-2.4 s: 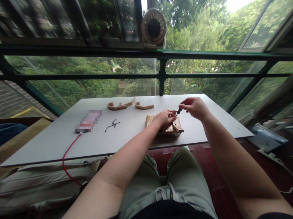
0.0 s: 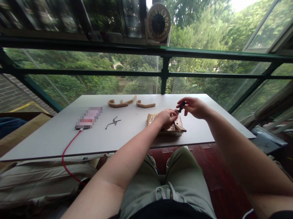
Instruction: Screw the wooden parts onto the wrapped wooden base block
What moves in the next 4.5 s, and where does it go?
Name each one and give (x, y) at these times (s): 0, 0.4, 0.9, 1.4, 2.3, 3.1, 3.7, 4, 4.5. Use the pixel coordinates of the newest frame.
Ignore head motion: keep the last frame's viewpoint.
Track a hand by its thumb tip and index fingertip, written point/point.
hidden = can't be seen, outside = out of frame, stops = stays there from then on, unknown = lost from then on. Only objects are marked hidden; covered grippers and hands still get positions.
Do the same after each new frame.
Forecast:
right hand: (182, 108)/(179, 104) (182, 107)/(181, 106) (180, 107)/(185, 107) (180, 107)/(183, 107) (182, 110)/(183, 107) (180, 108)/(186, 109) (179, 107)/(186, 109) (176, 109)/(181, 107) (182, 106)/(178, 102)

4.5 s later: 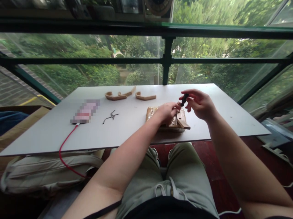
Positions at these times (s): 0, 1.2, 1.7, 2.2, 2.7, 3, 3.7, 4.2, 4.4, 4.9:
black-handled screwdriver: (183, 102) (186, 100) (185, 100) (187, 101) (188, 103) (189, 105) (187, 104) stops
left hand: (178, 110)/(180, 110) (176, 108)/(181, 105) (177, 109)/(180, 107) (175, 109)/(179, 108) (177, 109)/(180, 103) (179, 110)/(182, 106) (167, 106)/(172, 99) (172, 121)/(173, 119) (174, 120)/(173, 119) (172, 115)/(171, 114)
right hand: (186, 99)/(182, 93) (187, 97)/(190, 91) (182, 100)/(185, 94) (184, 101)/(187, 103) (189, 103)/(186, 100) (193, 105)/(189, 100) (185, 103)/(191, 103) (186, 103)/(193, 103) (185, 103)/(191, 103) (183, 105)/(190, 105)

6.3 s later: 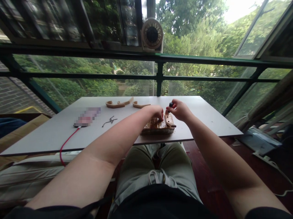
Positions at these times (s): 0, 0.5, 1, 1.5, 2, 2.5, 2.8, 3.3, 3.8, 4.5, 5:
right hand: (168, 108)/(172, 108) (168, 108)/(173, 108) (168, 107)/(169, 105) (169, 107)/(172, 107) (168, 106)/(173, 109) (168, 109)/(171, 107) (174, 105)/(170, 105) (171, 106)/(176, 108) (168, 105)/(178, 108) (174, 104)/(174, 106) (168, 104)/(178, 109)

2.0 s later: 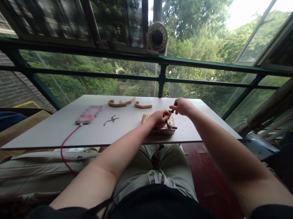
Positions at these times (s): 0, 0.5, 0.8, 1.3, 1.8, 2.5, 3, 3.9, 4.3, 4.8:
right hand: (170, 108)/(175, 110) (171, 110)/(173, 109) (177, 107)/(173, 107) (174, 107)/(179, 110) (170, 107)/(180, 110) (176, 106)/(176, 108) (171, 106)/(180, 111) (176, 109)/(176, 110) (172, 108)/(181, 111) (173, 105)/(181, 111)

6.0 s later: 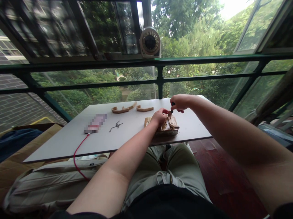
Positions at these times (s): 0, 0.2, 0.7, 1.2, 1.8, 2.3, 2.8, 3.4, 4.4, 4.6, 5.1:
left hand: (170, 114)/(169, 113) (169, 114)/(168, 113) (167, 114)/(168, 113) (168, 114)/(168, 113) (168, 114)/(168, 113) (169, 114)/(168, 113) (171, 116)/(170, 113) (171, 115)/(170, 114) (158, 111)/(159, 107) (157, 127)/(159, 118) (158, 127)/(159, 120)
right hand: (173, 110)/(176, 111) (171, 109)/(178, 110) (170, 108)/(177, 110) (170, 110)/(178, 110) (176, 111)/(176, 112) (175, 110)/(181, 112) (175, 111)/(181, 114) (176, 112)/(174, 110) (172, 113)/(178, 113) (171, 114)/(178, 113) (170, 114)/(175, 113)

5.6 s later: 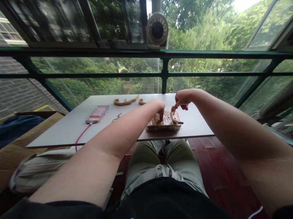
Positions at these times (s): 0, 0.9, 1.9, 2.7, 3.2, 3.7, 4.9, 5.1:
black-handled screwdriver: (176, 106) (176, 108) (175, 107) (177, 103) (193, 114) stops
small dark screw: (111, 122) (111, 122) (110, 121) (122, 113) (177, 110) (176, 113) (177, 115) (176, 116)
left hand: (161, 122)/(162, 116) (135, 125)/(138, 119) (112, 124)/(110, 123) (122, 114)/(123, 113) (177, 110)/(176, 110) (174, 113)/(175, 113) (176, 116)/(176, 116) (176, 117)/(177, 117)
right hand: (175, 109)/(181, 109) (173, 111)/(181, 109) (174, 109)/(181, 109) (175, 106)/(176, 102) (196, 108)/(196, 112) (195, 111)/(196, 114) stops

